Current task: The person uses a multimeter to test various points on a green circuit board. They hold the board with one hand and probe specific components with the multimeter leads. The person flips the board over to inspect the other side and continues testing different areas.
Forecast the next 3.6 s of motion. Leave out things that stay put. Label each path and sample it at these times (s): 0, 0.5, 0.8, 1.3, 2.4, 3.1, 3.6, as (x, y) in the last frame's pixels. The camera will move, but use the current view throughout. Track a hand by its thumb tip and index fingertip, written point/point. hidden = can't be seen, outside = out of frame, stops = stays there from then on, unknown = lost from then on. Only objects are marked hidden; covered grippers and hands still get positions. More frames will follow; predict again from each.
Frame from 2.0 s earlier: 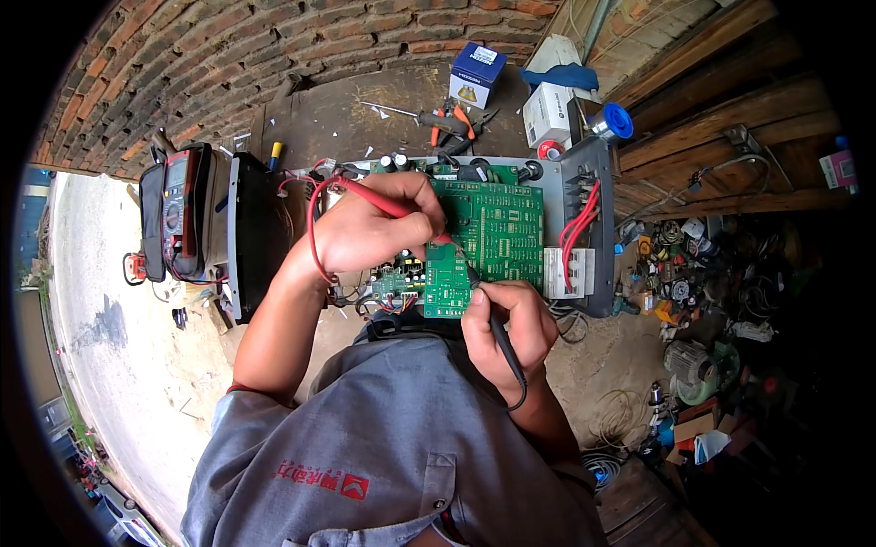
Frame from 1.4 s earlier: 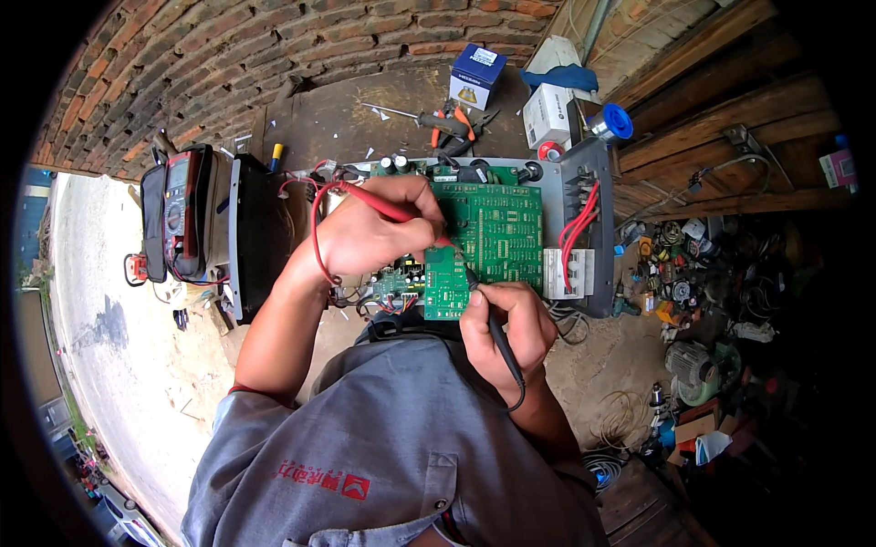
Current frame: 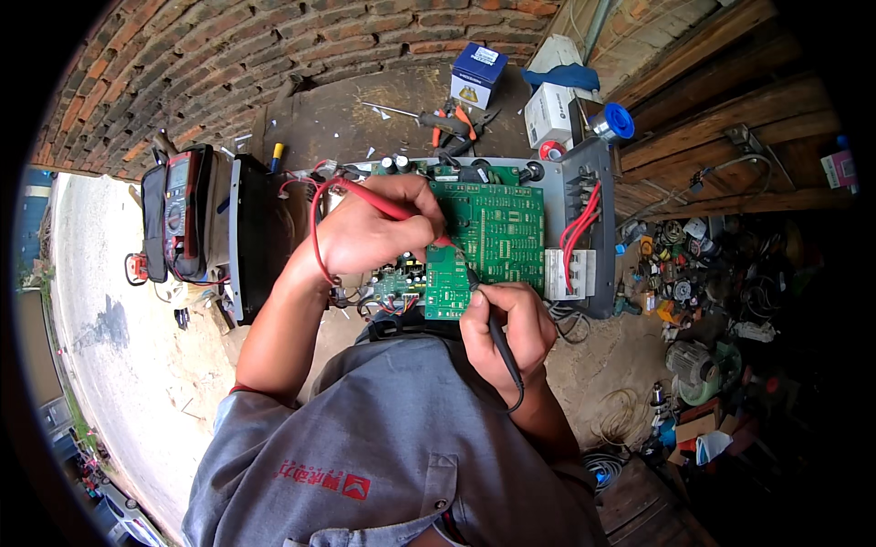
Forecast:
red multimeter probe: (391, 211) (413, 207) (393, 213) (389, 211) (393, 211) (380, 226) (379, 227)
black multimeter probe: (498, 336) (515, 330) (507, 338) (505, 338) (511, 335) (508, 345) (505, 349)
left hand: (433, 232)/(433, 232) (447, 240)/(448, 236) (433, 231)/(434, 230) (422, 227)/(426, 232) (435, 234)/(436, 230) (421, 233)/(417, 239) (416, 239)/(418, 242)

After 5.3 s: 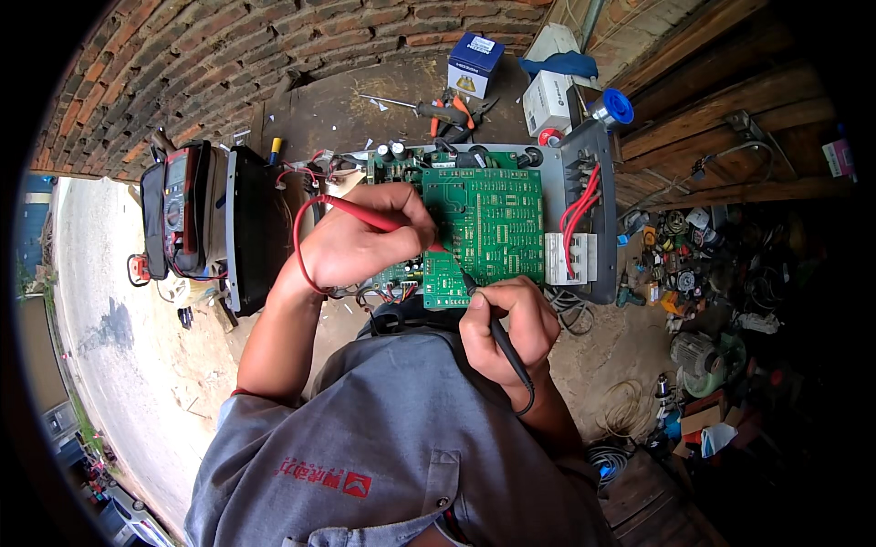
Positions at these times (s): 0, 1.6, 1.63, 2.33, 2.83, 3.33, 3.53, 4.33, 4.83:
red multimeter probe: (382, 222) (415, 216) (418, 216) (377, 223) (377, 225) (376, 224) (395, 223) (397, 246) (380, 275)
black multimeter probe: (501, 338) (516, 329) (519, 332) (507, 338) (506, 338) (503, 335) (518, 337) stops
left hand: (418, 240)/(421, 240) (441, 247)/(439, 237) (439, 248)/(439, 238) (414, 242)/(416, 240) (418, 244)/(419, 242) (416, 245)/(418, 242) (429, 248)/(431, 243) (443, 262)/(436, 250) (429, 282)/(433, 263)
right hand: (477, 296)/(490, 293) (491, 296)/(496, 292) (491, 296)/(496, 292) (484, 295)/(491, 291) (484, 293)/(490, 291) (481, 295)/(490, 289) (494, 297)/(500, 292) (500, 297)/(506, 294) (490, 296)/(488, 273)

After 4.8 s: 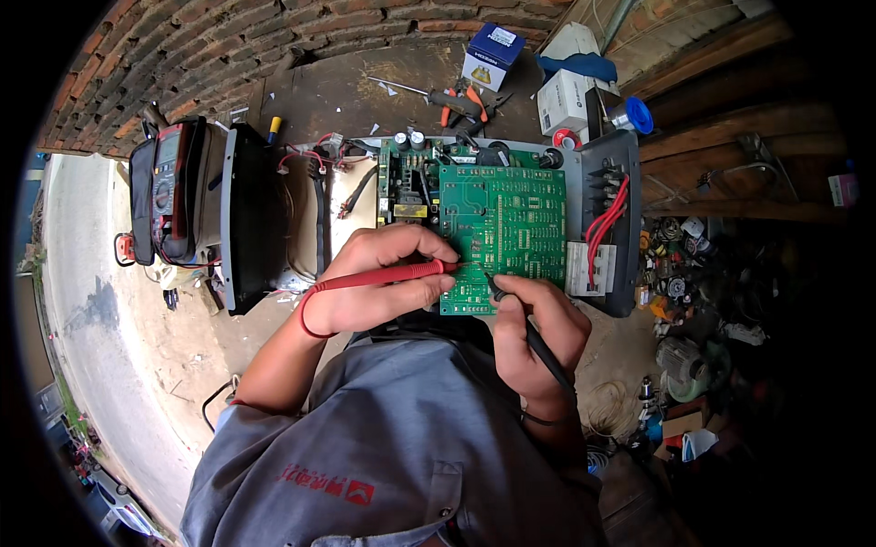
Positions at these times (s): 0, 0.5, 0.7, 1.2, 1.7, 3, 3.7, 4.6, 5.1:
red multimeter probe: (390, 275) (389, 266) (388, 266) (388, 267) (386, 266) (434, 274) (415, 265) (408, 263) (392, 259)
black multimeter probe: (535, 341) (527, 331) (525, 331) (522, 330) (520, 327) (548, 320) (548, 315) (535, 319) (524, 317)
left hand: (443, 285)/(448, 264) (447, 268)/(446, 243) (445, 269)/(444, 244) (445, 270)/(445, 246) (445, 266)/(447, 245) (466, 271)/(461, 252) (461, 260)/(456, 244) (455, 262)/(453, 248) (451, 258)/(447, 246)
right hand: (505, 302)/(506, 279) (493, 283)/(506, 265) (491, 283)/(504, 264) (492, 284)/(502, 266) (492, 282)/(502, 264) (515, 278)/(516, 268) (517, 275)/(517, 265) (496, 274)/(504, 264) (490, 274)/(501, 262)

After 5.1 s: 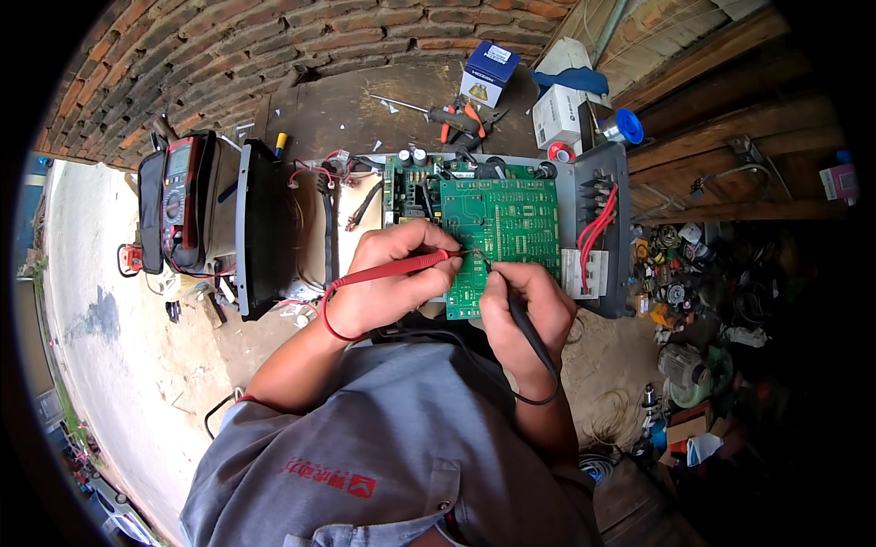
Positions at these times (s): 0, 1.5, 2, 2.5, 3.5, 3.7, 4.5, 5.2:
red multimeter probe: (398, 268) (395, 225) (402, 216) (402, 215) (431, 198) (458, 199) (423, 199) (450, 203)
black multimeter probe: (523, 321) (513, 330) (513, 330) (513, 329) (520, 328) (533, 323) (504, 324) (517, 327)
left hand: (453, 266)/(449, 255) (447, 249)/(444, 238) (450, 248)/(452, 240) (451, 246)/(452, 240) (464, 242)/(462, 233) (486, 246)/(479, 237) (465, 242)/(458, 234) (478, 246)/(467, 237)

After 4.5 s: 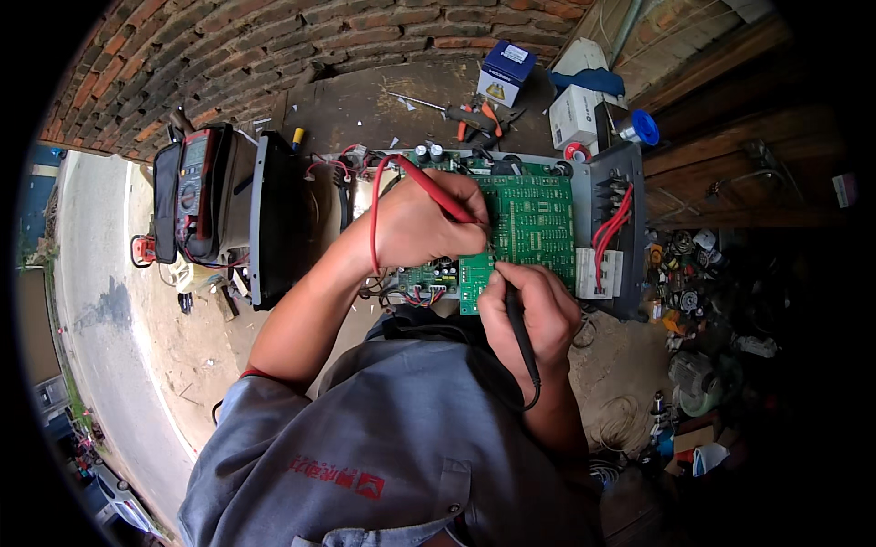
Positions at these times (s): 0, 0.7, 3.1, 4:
red multimeter probe: (441, 196) (467, 200) (433, 215) (468, 222)
black multimeter probe: (517, 323) (531, 327) (518, 352) (537, 343)
left hand: (482, 239)/(474, 232) (494, 243)/(483, 235) (475, 260)/(471, 250) (493, 268)/(488, 256)
right hand: (498, 278)/(507, 264) (516, 282)/(518, 269) (498, 304)/(509, 290) (515, 304)/(519, 293)

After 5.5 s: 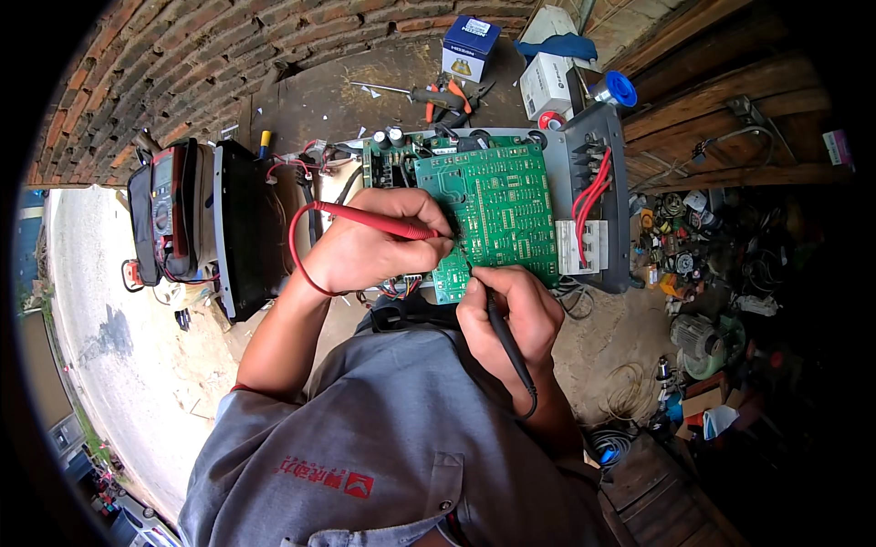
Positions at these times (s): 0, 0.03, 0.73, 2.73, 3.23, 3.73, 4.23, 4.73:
black multimeter probe: (504, 335) (504, 334) (514, 323) (519, 319) (521, 321) (505, 324) stops

